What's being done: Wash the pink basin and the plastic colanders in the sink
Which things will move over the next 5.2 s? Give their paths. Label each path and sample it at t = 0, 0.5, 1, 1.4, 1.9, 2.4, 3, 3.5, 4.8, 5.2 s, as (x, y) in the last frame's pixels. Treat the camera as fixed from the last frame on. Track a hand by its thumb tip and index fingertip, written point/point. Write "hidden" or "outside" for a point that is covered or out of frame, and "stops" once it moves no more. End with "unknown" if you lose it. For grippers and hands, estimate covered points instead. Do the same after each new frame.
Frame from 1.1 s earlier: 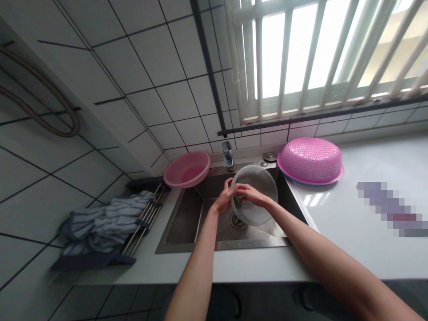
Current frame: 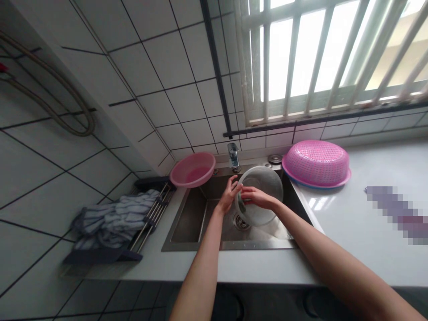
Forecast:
translucent white plastic colander: (259, 195) (265, 199) (264, 197) (265, 198) (265, 199) (266, 199) (264, 194) (264, 196) (268, 200) (267, 201)
green scouring pad: (241, 202) (240, 199) (240, 199) (248, 186) (249, 184) (250, 184) (243, 193) (240, 204) (247, 189) (250, 187)
left hand: (243, 184)/(241, 178) (241, 183)/(245, 181) (241, 183)/(247, 182) (243, 184)/(246, 180) (244, 187)/(244, 182) (246, 189)/(247, 180) (242, 186)/(242, 182) (240, 183)/(245, 182) stops
right hand: (241, 197)/(241, 197) (241, 197)/(243, 198) (240, 194)/(242, 194) (247, 182)/(249, 184) (251, 177)/(252, 178) (250, 177)/(253, 181) (242, 191)/(243, 191) (239, 199)/(241, 200) (244, 185)/(246, 188) (248, 183)/(250, 186)

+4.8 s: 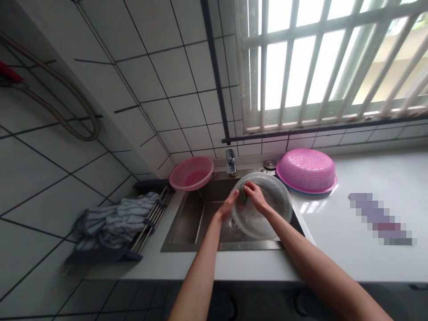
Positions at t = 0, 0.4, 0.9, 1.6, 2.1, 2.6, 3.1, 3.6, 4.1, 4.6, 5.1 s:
translucent white plastic colander: (262, 205) (261, 206) (260, 209) (260, 206) (260, 205) (258, 207) (257, 206) (258, 205) (257, 205) (258, 206) (255, 211)
green scouring pad: (243, 194) (245, 193) (241, 196) (245, 192) (247, 190) (243, 195) (232, 207) (241, 198) (244, 193) (248, 190) (237, 206)
left hand: (238, 191)/(243, 191) (242, 195)/(242, 190) (244, 202)/(241, 189) (240, 196)/(238, 188) (243, 198)/(242, 187) (237, 192)/(242, 189) (234, 190)/(240, 191) (237, 192)/(241, 188) (242, 198)/(238, 188) (241, 196)/(242, 188) (239, 195)/(241, 189)
right hand: (240, 190)/(242, 193) (243, 188)/(245, 191) (242, 192)/(243, 194) (243, 188)/(245, 190) (246, 186)/(246, 188) (244, 187)/(246, 191) (232, 206)/(233, 207) (239, 195)/(238, 196) (242, 189)/(243, 190) (249, 183)/(250, 185) (238, 195)/(237, 194)

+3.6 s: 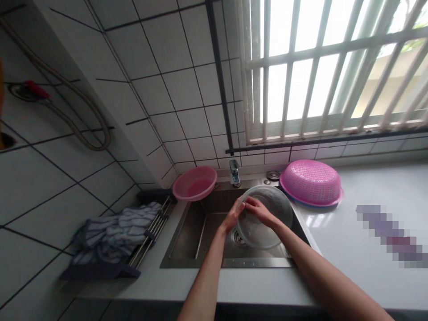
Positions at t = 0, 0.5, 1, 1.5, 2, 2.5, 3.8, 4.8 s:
green scouring pad: (246, 209) (250, 204) (253, 200) (242, 217) stops
right hand: (244, 205)/(243, 207) (248, 200)/(248, 201) (254, 194)/(255, 196) (244, 206)/(243, 205) (238, 213)/(237, 212) (239, 213)/(238, 212) (237, 214)/(237, 212) (242, 210)/(242, 208)

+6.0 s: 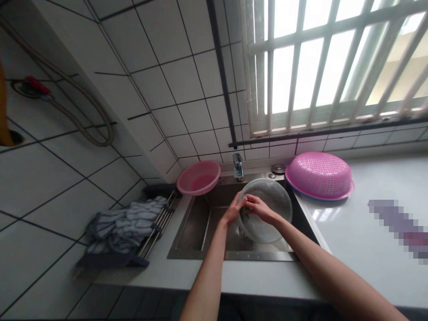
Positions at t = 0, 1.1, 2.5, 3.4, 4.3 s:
green scouring pad: (245, 210) (242, 215) (258, 194) (247, 208) (242, 212)
right hand: (245, 202)/(244, 201) (242, 211)/(241, 210) (258, 186)/(257, 187) (247, 198)/(246, 199) (242, 206)/(241, 205)

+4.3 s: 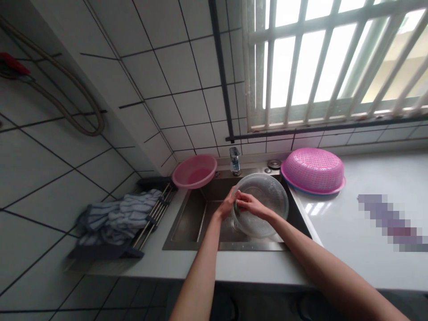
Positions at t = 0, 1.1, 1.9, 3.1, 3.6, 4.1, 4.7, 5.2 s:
translucent white plastic colander: (261, 205) (262, 205) (261, 206) (258, 197) (260, 202) (262, 207) stops
green scouring pad: (237, 205) (245, 193) (240, 203) (239, 210) (239, 208) (238, 209) (239, 205) (240, 205)
right hand: (238, 199)/(236, 198) (246, 187)/(246, 189) (240, 198)/(238, 197) (237, 203)/(236, 203) (239, 202)/(239, 202) (239, 202)/(238, 202) (242, 195)/(240, 196) (242, 194)/(242, 194)

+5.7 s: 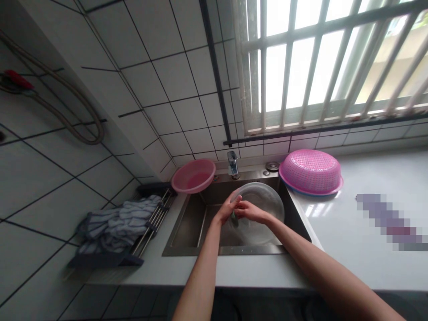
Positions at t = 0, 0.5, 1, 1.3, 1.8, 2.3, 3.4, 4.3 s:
translucent white plastic colander: (257, 213) (262, 211) (259, 206) (262, 206) stops
green scouring pad: (235, 218) (241, 202) (238, 215) (248, 191) (249, 191) (248, 196) (249, 193) (250, 189)
right hand: (233, 213)/(234, 213) (240, 197)/(240, 199) (237, 206)/(237, 206) (250, 185)/(251, 187) (250, 185)/(252, 187) (247, 188)/(249, 190) (248, 188)/(250, 191) (250, 185)/(253, 187)

